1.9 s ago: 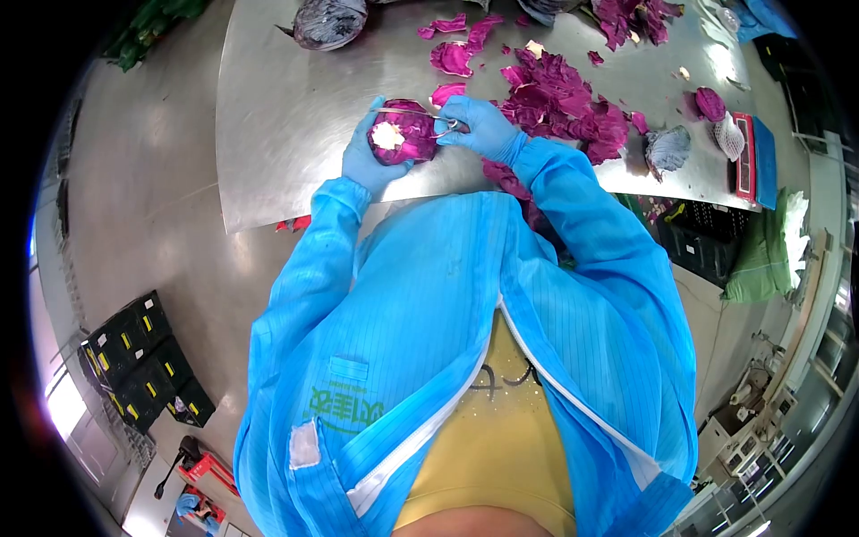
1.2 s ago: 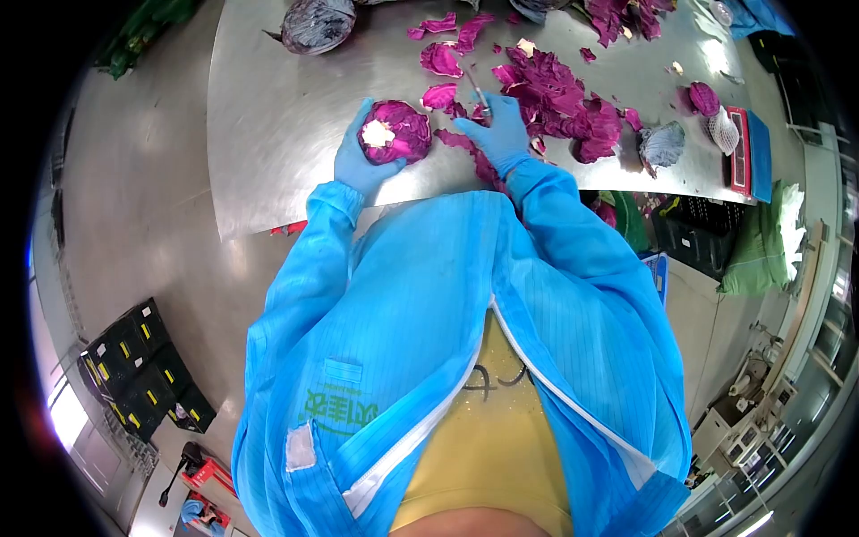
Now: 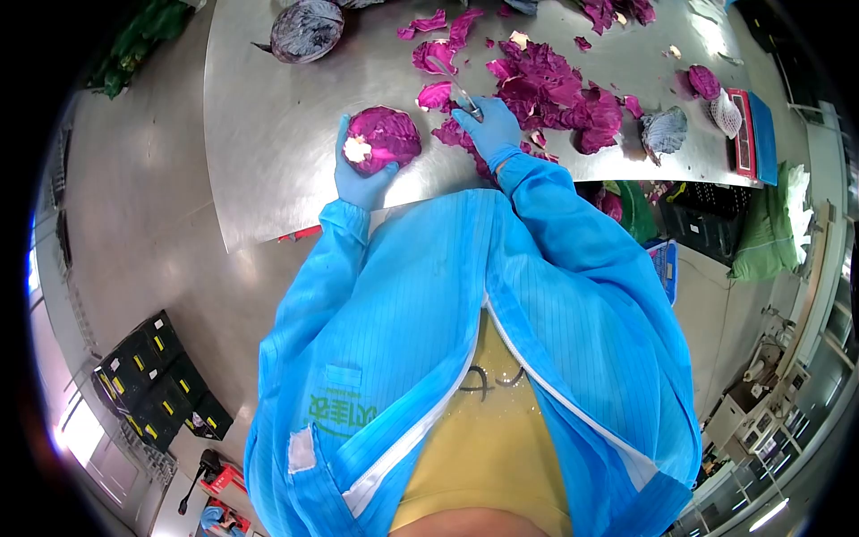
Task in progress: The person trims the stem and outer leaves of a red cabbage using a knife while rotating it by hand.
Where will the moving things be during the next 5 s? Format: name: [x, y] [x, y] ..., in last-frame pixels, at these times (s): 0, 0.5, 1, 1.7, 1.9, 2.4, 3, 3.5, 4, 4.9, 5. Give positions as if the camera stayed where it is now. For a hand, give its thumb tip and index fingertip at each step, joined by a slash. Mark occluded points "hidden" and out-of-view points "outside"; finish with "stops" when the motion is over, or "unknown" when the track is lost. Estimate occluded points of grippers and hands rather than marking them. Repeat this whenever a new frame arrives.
trimmed red cabbage head: [383, 141] [397, 151] [395, 150] [379, 152] [378, 157] [398, 164] [393, 145] [373, 156] [357, 160] [369, 152] [372, 151]
curved-blade knife: [466, 99] [426, 108] [435, 106] [436, 108] [428, 112] [461, 72] [435, 109] [413, 117] [468, 93] [409, 104] [413, 99]
left hand: [399, 166]/[346, 119] [414, 182]/[366, 127] [411, 179]/[369, 122] [351, 173]/[388, 132] [350, 180]/[384, 131] [388, 180]/[394, 133] [362, 158]/[349, 130] [389, 169]/[353, 124] [345, 169]/[338, 138] [321, 151]/[371, 127] [324, 148]/[375, 124]
right hand: [459, 112]/[469, 104] [416, 129]/[421, 132] [428, 124]/[439, 117] [418, 125]/[423, 111] [417, 142]/[409, 124] [443, 93]/[461, 65] [417, 134]/[419, 113] [400, 146]/[407, 141] [436, 113]/[453, 96] [393, 136]/[392, 128] [396, 131]/[397, 124]

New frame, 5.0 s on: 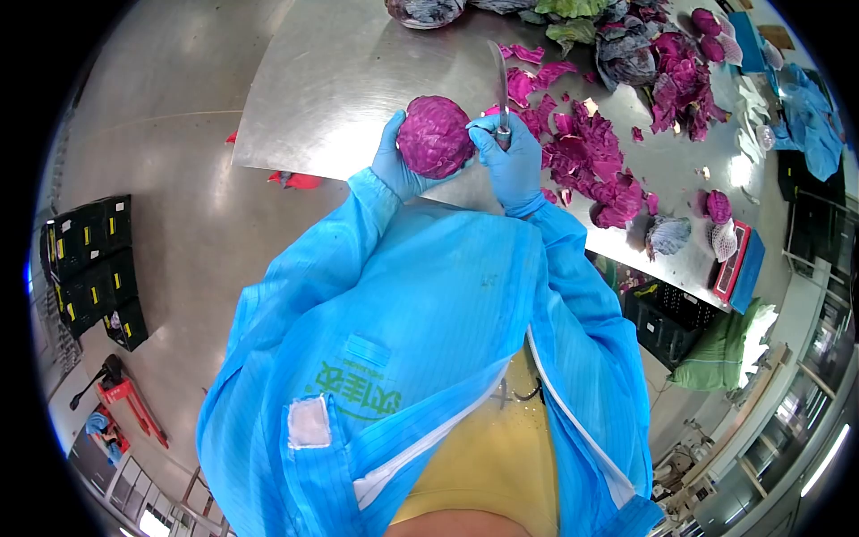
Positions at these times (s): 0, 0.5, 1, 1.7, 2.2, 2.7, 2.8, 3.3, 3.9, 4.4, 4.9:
trimmed red cabbage head: [435, 137] [448, 138] [422, 131] [435, 123] [445, 127] [447, 134] [444, 133] [447, 134] [452, 129] [452, 143] [450, 143]
curved-blade knife: [503, 113] [532, 124] [590, 134] [492, 121] [520, 117] [511, 129] [488, 134] [502, 130] [512, 123] [500, 126] [497, 139]
left hand: [397, 110]/[449, 115] [415, 109]/[459, 117] [391, 114]/[438, 114] [397, 111]/[450, 107] [401, 108]/[453, 113] [412, 113]/[450, 126] [413, 113]/[450, 126] [412, 119]/[445, 144] [463, 146]/[432, 123] [446, 130]/[437, 138] [435, 123]/[453, 129]
right hand: [474, 131]/[478, 126] [497, 136]/[503, 135] [558, 144]/[568, 140] [473, 138]/[481, 115] [491, 130]/[496, 127] [483, 144]/[493, 124] [470, 154]/[481, 125] [473, 149]/[486, 132] [482, 143]/[493, 128] [473, 144]/[492, 129] [472, 145]/[482, 125]

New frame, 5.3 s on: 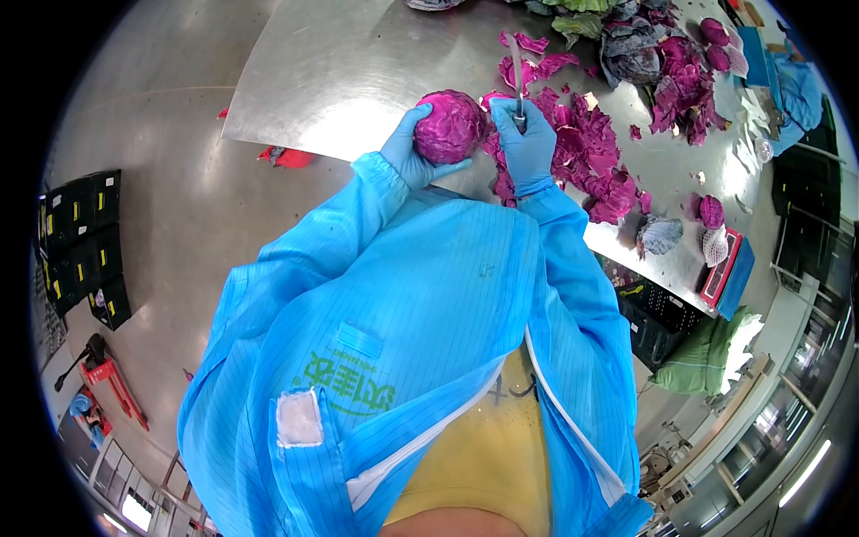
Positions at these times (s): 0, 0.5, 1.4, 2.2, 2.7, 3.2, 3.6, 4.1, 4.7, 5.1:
trimmed red cabbage head: [448, 126] [454, 128] [468, 145] [466, 150] [468, 144] [464, 146] [477, 138] [476, 145] [471, 128] [468, 115]
curved-blade knife: [519, 102] [511, 113] [547, 96] [554, 94] [518, 136] [579, 115] [524, 140] [513, 136] [527, 134] [527, 141]
left hand: [431, 105]/[448, 118] [427, 103]/[468, 116] [461, 125]/[468, 132] [471, 156]/[448, 125] [473, 156]/[449, 119] [471, 164]/[445, 119] [486, 178]/[464, 104] [478, 179]/[466, 106] [478, 163]/[456, 96] [477, 152]/[448, 85]
right hand: [490, 113]/[495, 104] [482, 125]/[487, 92] [524, 101]/[544, 80] [540, 105]/[558, 95] [491, 149]/[504, 118] [560, 109]/[578, 96] [498, 150]/[506, 119] [512, 153]/[505, 128] [506, 134]/[513, 118] [511, 135]/[517, 121]

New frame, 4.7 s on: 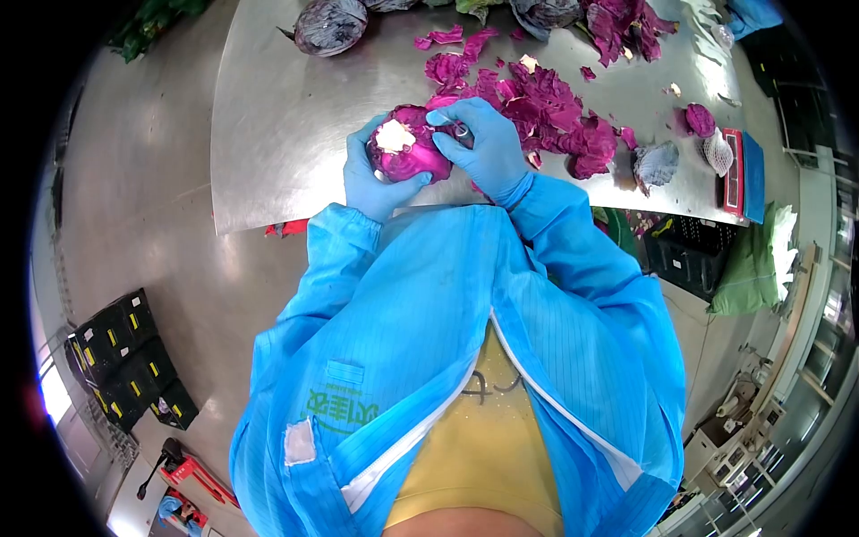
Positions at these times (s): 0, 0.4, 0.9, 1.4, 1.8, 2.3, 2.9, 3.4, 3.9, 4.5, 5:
trimmed red cabbage head: [409, 146] [400, 136] [407, 138] [404, 139] [401, 141] [416, 143] [418, 141] [426, 153] [420, 148] stops
curved-blade knife: [458, 129] [462, 135] [471, 110] [462, 130] [464, 121] [490, 125] [467, 138] [475, 127] [478, 143] [474, 123] [490, 131]
left hand: [429, 175]/[383, 124] [426, 164]/[367, 119] [429, 168]/[376, 122] [428, 169]/[369, 119] [427, 169]/[370, 124] [439, 178]/[381, 117] [437, 176]/[383, 115] [441, 188]/[404, 121] [435, 181]/[393, 118] [432, 177]/[393, 119] [438, 175]/[392, 114]
right hand: [438, 138]/[437, 120] [444, 136]/[444, 121] [440, 130]/[445, 133] [447, 132]/[447, 106] [442, 137]/[443, 124] [454, 141]/[458, 132] [448, 153]/[451, 119] [460, 157]/[460, 148] [458, 150]/[461, 124] [455, 145]/[459, 140] [469, 128]/[480, 118]

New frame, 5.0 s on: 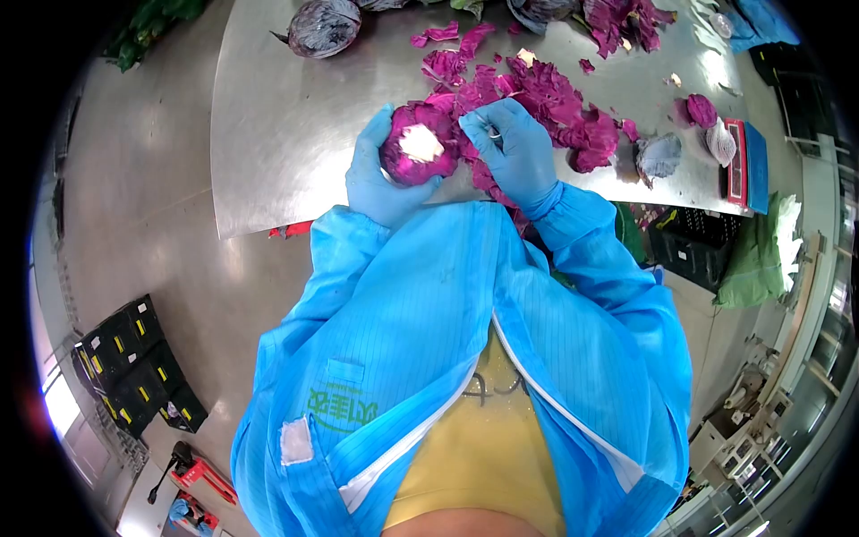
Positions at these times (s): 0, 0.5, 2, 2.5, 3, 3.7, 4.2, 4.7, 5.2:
trimmed red cabbage head: [420, 144] [408, 143] [402, 143] [414, 148] [410, 164] [426, 168] [433, 167] [442, 170] [422, 158]
curved-blade knife: [489, 129] [503, 111] [441, 133] [457, 120] [511, 73] [449, 127] [459, 122] [483, 86] [480, 127]
left hand: [438, 174]/[389, 115] [373, 141]/[396, 123] [358, 130]/[407, 121] [373, 124]/[417, 125] [368, 140]/[421, 134] [384, 139]/[437, 138] [402, 138]/[441, 141] [418, 136]/[447, 147] [383, 128]/[427, 132]
right hand: [467, 126]/[478, 116] [482, 124]/[478, 107] [424, 159]/[435, 115] [466, 132]/[467, 112] [502, 89]/[517, 73] [439, 146]/[438, 122] [446, 131]/[449, 117] [460, 97]/[472, 92] [454, 156]/[454, 106]

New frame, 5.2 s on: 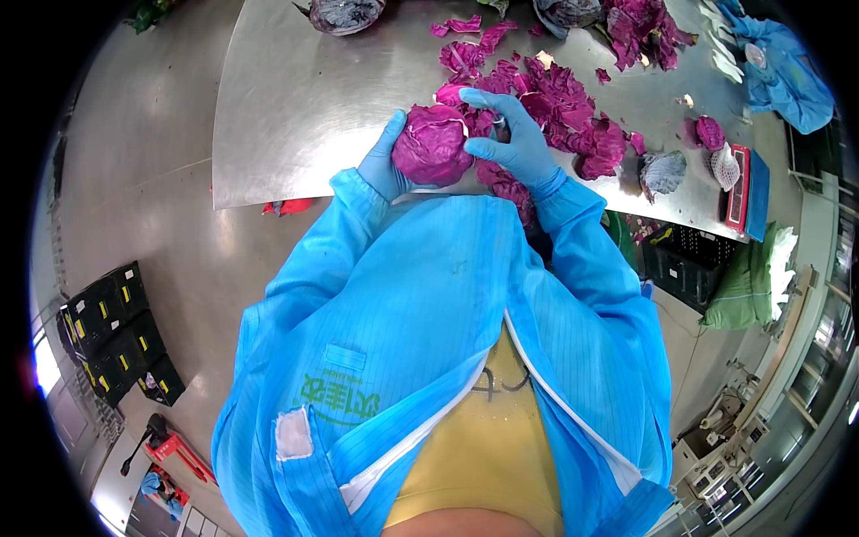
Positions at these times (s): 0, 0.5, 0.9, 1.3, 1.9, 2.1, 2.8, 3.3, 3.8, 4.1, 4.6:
trimmed red cabbage head: [432, 145] [438, 145] [433, 158] [427, 152] [409, 162] [417, 163] [429, 163] [442, 162] [422, 170] [413, 149] [408, 153]
curved-blade knife: [495, 121] [479, 118] [515, 78] [480, 112] [520, 80] [490, 102] [482, 112] [501, 99] [514, 101] [491, 126] [490, 115]
left hand: [397, 110]/[439, 120] [406, 111]/[446, 121] [392, 125]/[433, 132] [383, 118]/[439, 122] [371, 122]/[428, 119] [378, 119]/[438, 117] [381, 122]/[446, 122] [395, 116]/[455, 125] [367, 126]/[429, 131] [357, 122]/[427, 119] [378, 114]/[424, 109]
right hand: [466, 146]/[471, 97] [465, 128]/[469, 107] [501, 92]/[509, 81] [456, 130]/[456, 105] [506, 86]/[517, 82] [458, 123]/[461, 82] [449, 120]/[446, 109] [470, 103]/[470, 103] [489, 96]/[493, 87] [456, 133]/[460, 117] [471, 141]/[468, 129]

